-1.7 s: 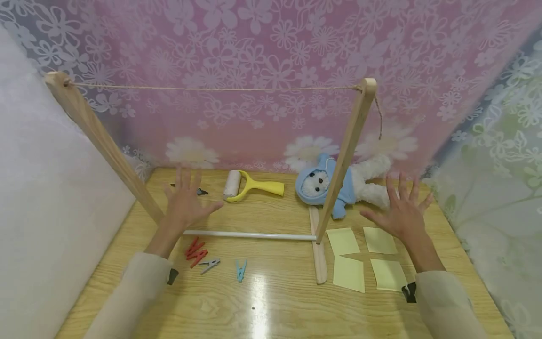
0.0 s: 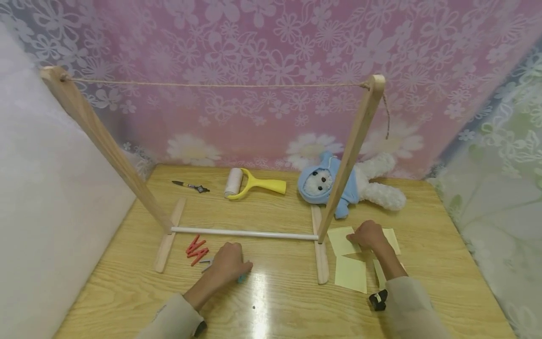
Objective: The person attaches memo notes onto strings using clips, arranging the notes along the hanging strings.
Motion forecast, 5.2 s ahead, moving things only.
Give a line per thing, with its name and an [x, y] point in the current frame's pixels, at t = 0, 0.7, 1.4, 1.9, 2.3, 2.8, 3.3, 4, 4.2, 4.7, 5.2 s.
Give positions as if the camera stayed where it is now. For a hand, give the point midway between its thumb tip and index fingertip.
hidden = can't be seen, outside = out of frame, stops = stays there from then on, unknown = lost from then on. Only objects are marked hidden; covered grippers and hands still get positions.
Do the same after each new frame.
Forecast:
light blue clothespin: [242, 278] [241, 254] [249, 211] [244, 184] [259, 153] [296, 90] [316, 62] [314, 67] [312, 73] [312, 87] [314, 89]
yellow memo note: [341, 241] [356, 234] [371, 231] [333, 226] [305, 201] [297, 159] [303, 132] [306, 122] [307, 121] stops
left hand: [249, 264] [255, 245] [258, 204] [250, 177] [263, 148] [305, 80] [328, 44] [324, 48] [323, 55] [323, 68] [326, 72]
right hand: [357, 239] [373, 232] [393, 241] [356, 237] [324, 220] [311, 181] [314, 156] [316, 147] [317, 146] [318, 144] [320, 143]

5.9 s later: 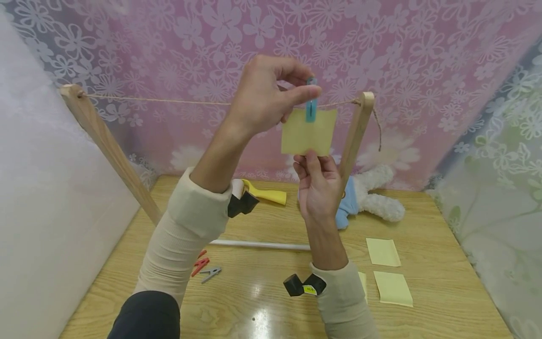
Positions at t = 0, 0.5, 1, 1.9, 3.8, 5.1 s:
red clothespin: [202, 254] [202, 254] [202, 254] [202, 254] [195, 249] [208, 230]
yellow memo note: [383, 252] [383, 252] [383, 252] [383, 252] hidden [355, 251]
left hand: [322, 87] [323, 86] [321, 85] [238, 206] [205, 255] [218, 226]
right hand: [316, 154] [317, 156] [311, 157] [343, 245] unknown

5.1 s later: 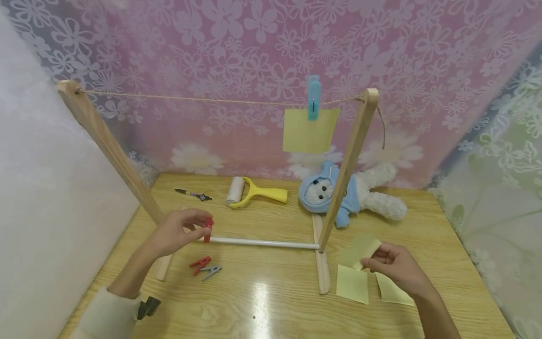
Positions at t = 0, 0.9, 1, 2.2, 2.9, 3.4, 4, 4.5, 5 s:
red clothespin: [208, 230] [220, 143] [224, 131] [245, 87] [250, 101] [251, 105] stops
yellow memo note: [359, 252] [271, 207] [263, 196] [250, 143] [254, 135] stops
left hand: [218, 224] [224, 139] [226, 123] [250, 72] [255, 87] [259, 93] [260, 88] [263, 90] [223, 95]
right hand: [368, 256] [279, 214] [271, 204] [255, 157] [256, 150] [258, 149] [260, 148] [260, 153] [273, 185]

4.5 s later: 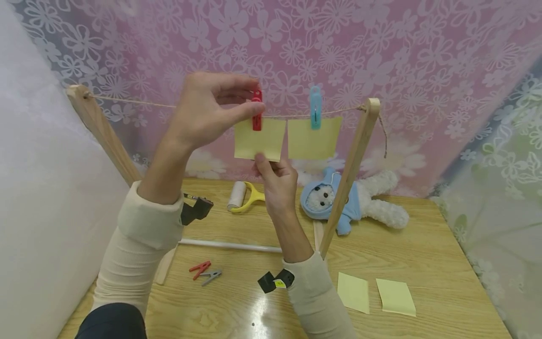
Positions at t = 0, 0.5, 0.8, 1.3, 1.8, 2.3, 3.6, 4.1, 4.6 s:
red clothespin: [201, 269] [201, 269] [201, 269] [201, 269] [201, 269] [205, 264] [206, 246] [211, 233] [198, 211]
yellow memo note: [353, 293] [353, 293] [353, 293] [353, 293] [353, 293] [351, 289] [341, 281] [298, 254] [268, 241]
left hand: [267, 97] [229, 102] [211, 166] [207, 229] [211, 253] [213, 263] [211, 245] [211, 234] [201, 213]
right hand: [263, 158] [275, 190] [303, 232] [356, 257] [363, 278] [364, 287] [357, 276] [320, 259] [286, 245]

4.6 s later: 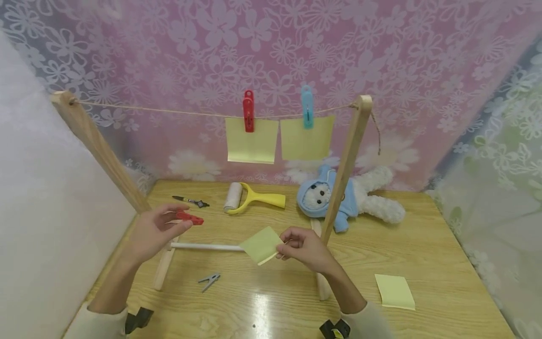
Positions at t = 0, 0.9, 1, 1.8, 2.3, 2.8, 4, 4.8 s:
red clothespin: [190, 218] [175, 121] [176, 108] [180, 98] [183, 106] [184, 112] [188, 112] [188, 112]
yellow memo note: [262, 246] [200, 196] [197, 188] [191, 148] [191, 143] stops
left hand: [196, 216] [171, 115] [173, 103] [182, 84] [189, 91] [191, 100] [198, 99] [198, 95]
right hand: [284, 246] [227, 204] [223, 197] [214, 165] [215, 161] [215, 159] [215, 163] [225, 176]

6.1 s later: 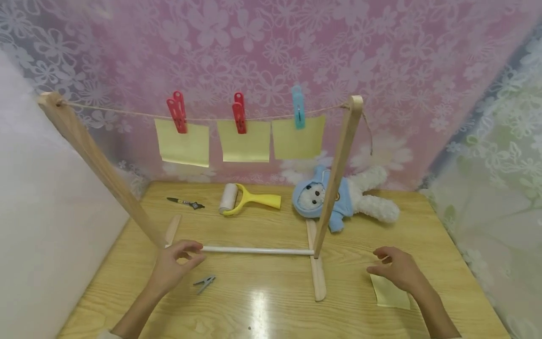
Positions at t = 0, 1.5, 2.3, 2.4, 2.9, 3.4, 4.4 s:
gray clothespin: [205, 283] [199, 272] [179, 237] [172, 229] [124, 179] [93, 114] [98, 94]
yellow memo note: [390, 293] [374, 299] [286, 241] [276, 239] [207, 221] [150, 185] [129, 146]
left hand: [210, 251] [206, 268] [184, 227] [177, 220] [125, 175] [100, 104] [105, 83]
right hand: [375, 260] [395, 287] [303, 247] [291, 244] [227, 230] [170, 200] [144, 163]

